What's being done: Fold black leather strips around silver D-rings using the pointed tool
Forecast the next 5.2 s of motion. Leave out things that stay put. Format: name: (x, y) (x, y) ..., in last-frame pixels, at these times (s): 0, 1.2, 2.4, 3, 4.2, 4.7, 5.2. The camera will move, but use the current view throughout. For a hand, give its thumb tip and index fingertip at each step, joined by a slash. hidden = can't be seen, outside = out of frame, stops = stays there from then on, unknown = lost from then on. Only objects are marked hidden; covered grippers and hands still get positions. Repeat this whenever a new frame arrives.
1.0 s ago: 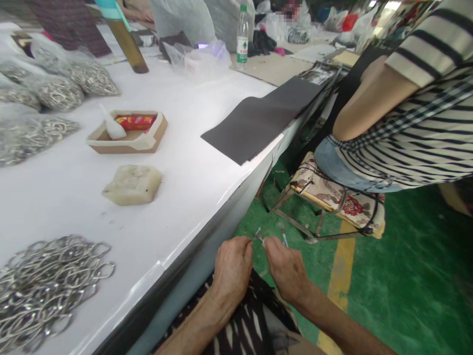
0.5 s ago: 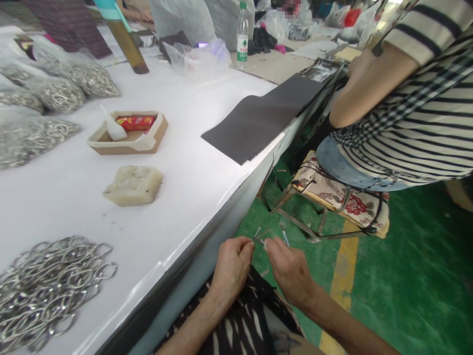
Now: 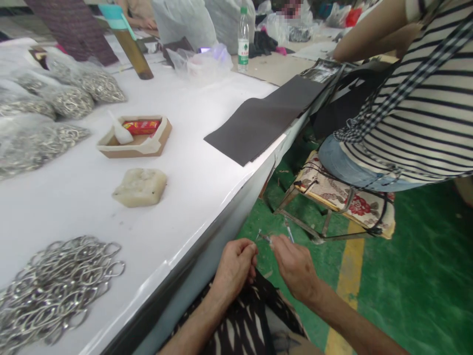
pointed awl with pale wrapped handle: (248, 256) (246, 275) (253, 253) (250, 248) (240, 252) (243, 250) (238, 250)
bent blue-grey metal tweezers: (282, 244) (286, 236) (286, 230) (292, 230) (282, 234) (277, 236) (279, 239)
left hand: (257, 249)/(258, 263) (262, 248)/(260, 256) (263, 244)/(266, 255) (261, 240)/(266, 253) (251, 240)/(257, 246) (253, 240)/(261, 246) (252, 242)/(256, 248)
right hand: (273, 240)/(270, 245) (276, 237)/(272, 244) (281, 231)/(282, 247) (287, 234)/(282, 238) (279, 236)/(275, 244) (278, 237)/(271, 242) (279, 239)/(276, 251)

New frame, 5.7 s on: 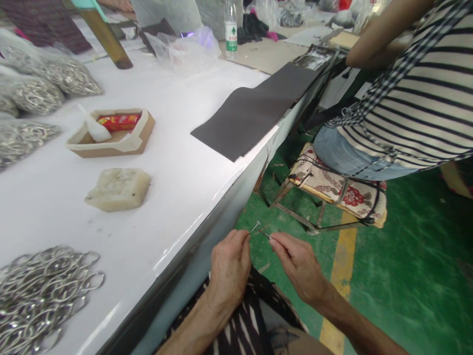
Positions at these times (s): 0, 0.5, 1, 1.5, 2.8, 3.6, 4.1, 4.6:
pointed awl with pale wrapped handle: (236, 248) (241, 250) (236, 253) (229, 245) (222, 264) (232, 266) (229, 258) (228, 257)
bent blue-grey metal tweezers: (272, 238) (269, 233) (253, 220) (236, 212) (263, 223) (282, 221) (283, 197) (293, 214)
left hand: (246, 238)/(253, 243) (251, 237)/(255, 249) (244, 224)/(247, 233) (231, 215)/(232, 220) (229, 230)/(228, 236) (244, 236)/(242, 243) (242, 232)/(239, 238) (240, 230)/(239, 239)
right hand: (274, 239)/(267, 244) (269, 235)/(264, 239) (254, 222)/(246, 226) (237, 211)/(230, 218) (262, 210)/(259, 223) (273, 213)/(274, 220) (280, 189)/(281, 191) (289, 201)/(289, 202)

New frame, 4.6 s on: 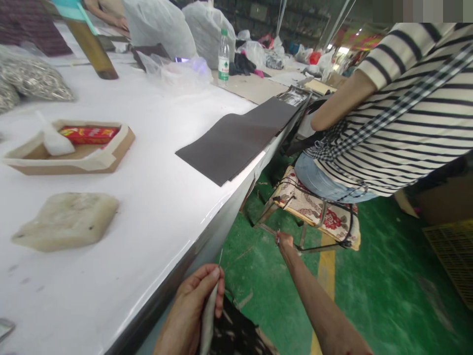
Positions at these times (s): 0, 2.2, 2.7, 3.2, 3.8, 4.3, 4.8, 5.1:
bent blue-grey metal tweezers: (279, 238) (270, 225) (277, 224) (273, 226) (272, 225) (256, 230) (261, 240) (274, 250)
left hand: (226, 268)/(225, 278) (231, 268)/(228, 279) (234, 267)/(231, 277) (231, 268)/(228, 277) (234, 266)/(230, 275) (233, 269)/(229, 278) stops
right hand: (275, 224)/(275, 224) (268, 216)/(269, 217) (273, 212)/(274, 212) (268, 211)/(269, 211) (273, 213)/(273, 215) (259, 215)/(259, 216) (259, 223)/(257, 226) (276, 234)/(272, 239)

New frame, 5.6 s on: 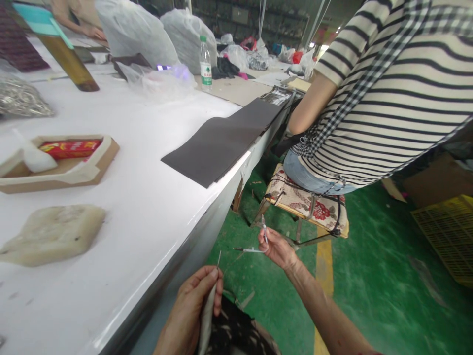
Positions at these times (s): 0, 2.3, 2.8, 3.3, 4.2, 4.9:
pointed awl with pale wrapped handle: (208, 306) (209, 296) (209, 315) (195, 340) outside outside
bent blue-grey metal tweezers: (263, 247) hidden (267, 241) (277, 266) (246, 235) (213, 242)
left hand: (225, 269)/(223, 280) (221, 266)/(221, 276) (220, 278)/(222, 286) (210, 301)/(214, 305) (184, 330)/(193, 332) (180, 326)/(189, 331)

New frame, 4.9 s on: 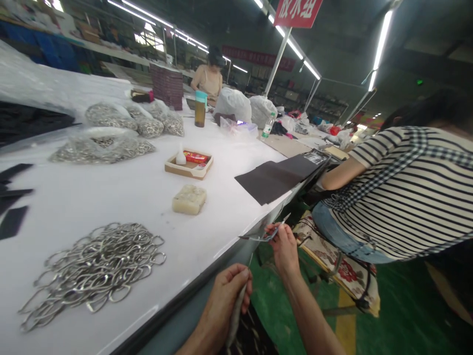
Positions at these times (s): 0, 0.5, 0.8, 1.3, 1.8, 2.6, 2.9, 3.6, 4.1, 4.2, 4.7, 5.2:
pointed awl with pale wrapped handle: (238, 306) (239, 303) (244, 288) hidden hidden hidden hidden hidden hidden hidden hidden hidden
bent blue-grey metal tweezers: (268, 238) (267, 245) (277, 239) (252, 248) (246, 245) (248, 248) (249, 251) (246, 250) (253, 246) (253, 245) (248, 249) (245, 252)
left hand: (253, 271)/(252, 282) (256, 270)/(253, 281) (261, 283)/(258, 295) (250, 251)/(246, 245) (244, 252)/(250, 259) (245, 261)/(255, 258) (246, 266)/(258, 262) (245, 259)/(254, 260) (242, 254)/(246, 252) (242, 253)/(246, 254) (241, 252)/(246, 254) (242, 266)/(249, 273)
right hand: (280, 225)/(276, 228) (275, 225)/(271, 230) (285, 220)/(281, 226) (268, 227)/(263, 232) (250, 242)/(243, 245) (252, 237)/(245, 247) (250, 239)/(246, 250) (252, 242)/(247, 245) (257, 245)/(252, 244) (258, 245)/(254, 244) (259, 242)/(250, 248) (250, 241)/(245, 253)

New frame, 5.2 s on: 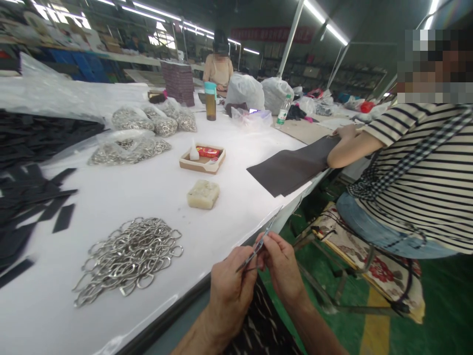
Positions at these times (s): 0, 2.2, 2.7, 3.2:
bent blue-grey metal tweezers: (259, 248) (249, 205) (218, 132) (218, 132)
right hand: (264, 236)/(258, 248) (246, 192)/(250, 202) (222, 133)/(225, 134) (217, 217)/(220, 223)

